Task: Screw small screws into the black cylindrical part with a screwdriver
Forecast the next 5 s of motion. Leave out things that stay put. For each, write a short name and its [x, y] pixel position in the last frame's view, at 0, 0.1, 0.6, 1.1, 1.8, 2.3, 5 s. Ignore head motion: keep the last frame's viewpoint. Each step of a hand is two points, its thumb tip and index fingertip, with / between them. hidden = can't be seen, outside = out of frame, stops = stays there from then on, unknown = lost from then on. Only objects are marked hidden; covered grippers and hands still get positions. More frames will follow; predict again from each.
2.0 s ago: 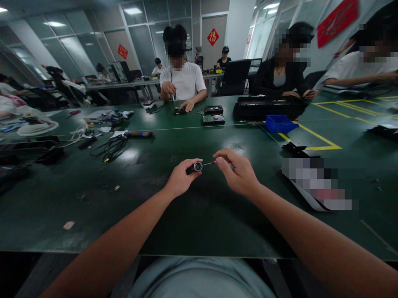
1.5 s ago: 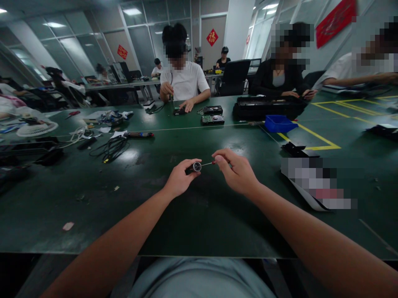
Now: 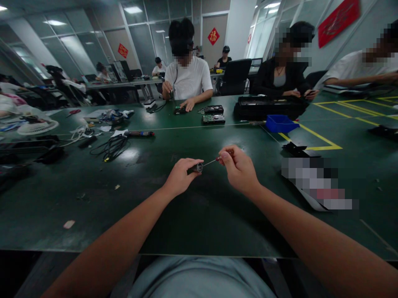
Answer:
black cylindrical part with silver rim: [196, 168] [196, 169] [193, 164] [191, 169] [195, 178] [170, 163] hidden
small round insert: [200, 167] [201, 168] [201, 178] [201, 178] hidden hidden hidden
left hand: [199, 172]/[204, 161] [199, 173]/[204, 162] [196, 169]/[198, 158] [199, 171]/[198, 167] [202, 181]/[202, 177] [177, 153]/[180, 154] unknown
right hand: [222, 152]/[219, 155] [220, 155]/[217, 156] [218, 155]/[217, 158] [219, 155]/[217, 157] [218, 155]/[216, 157] [217, 156]/[215, 158] [214, 159]/[213, 161]

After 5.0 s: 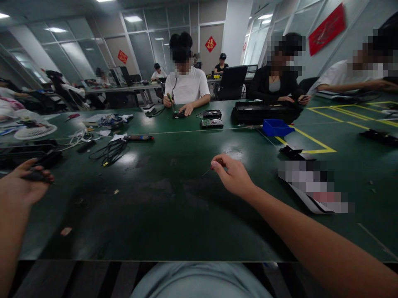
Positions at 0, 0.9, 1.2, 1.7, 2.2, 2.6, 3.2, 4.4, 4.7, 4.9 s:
right hand: [213, 163]/[212, 165] [217, 158]/[215, 160] [216, 160]/[215, 160] [218, 158]/[217, 159] [218, 159]/[216, 159] [216, 159]/[217, 161] [211, 167]/[215, 166] [215, 165]/[212, 161] [219, 155]/[216, 159] [223, 150]/[219, 158]

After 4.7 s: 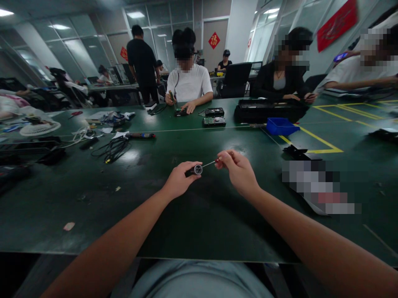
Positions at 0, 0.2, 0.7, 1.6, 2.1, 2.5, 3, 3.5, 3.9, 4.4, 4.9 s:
right hand: [221, 153]/[218, 158] [226, 149]/[221, 157] [222, 154]/[220, 157] [216, 164]/[212, 165] [216, 165]/[210, 159] [215, 165]/[209, 158] [215, 164]/[209, 160] [217, 164]/[211, 161] [215, 163]/[214, 161] [224, 151]/[222, 158] [222, 153]/[220, 158]

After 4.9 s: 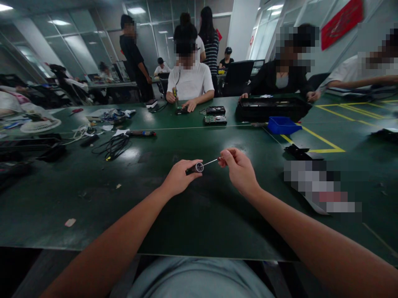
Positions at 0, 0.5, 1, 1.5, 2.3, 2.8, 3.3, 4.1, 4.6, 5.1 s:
black cylindrical part with silver rim: [195, 168] [195, 169] [195, 168] [195, 169] [193, 167] [194, 168] [195, 169] [196, 168] [197, 170] [185, 155]
left hand: [200, 174]/[202, 161] [200, 175]/[203, 162] [199, 174]/[202, 161] [199, 175]/[202, 163] [198, 173]/[201, 160] [198, 174]/[201, 162] [199, 175]/[201, 162] [200, 173]/[204, 162] [201, 176]/[204, 165] [191, 158]/[191, 152]
right hand: [223, 151]/[221, 156] [220, 162]/[216, 163] [218, 161]/[212, 159] [217, 160]/[212, 160] [218, 160]/[215, 157] [219, 159]/[212, 158] [220, 159]/[215, 157] [227, 149]/[224, 153] [223, 153]/[221, 157] [225, 152]/[223, 155]

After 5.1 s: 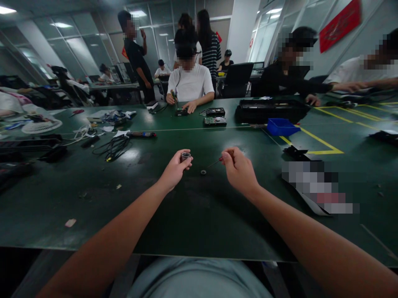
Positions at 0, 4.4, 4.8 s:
black cylindrical part with silver rim: hidden [60, 170] [147, 158]
left hand: [191, 159]/[191, 153] [63, 165]/[60, 162] [149, 157]/[153, 154]

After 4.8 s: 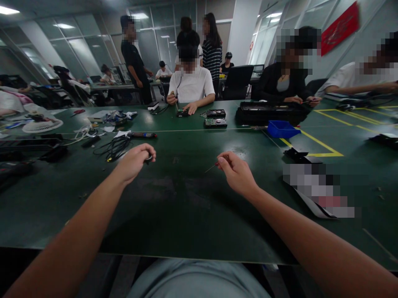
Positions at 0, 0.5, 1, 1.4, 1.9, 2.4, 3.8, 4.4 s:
black cylindrical part with silver rim: [148, 158] [204, 172] [197, 169] stops
left hand: [150, 157]/[154, 155] [208, 177]/[213, 175] [202, 174]/[206, 163] stops

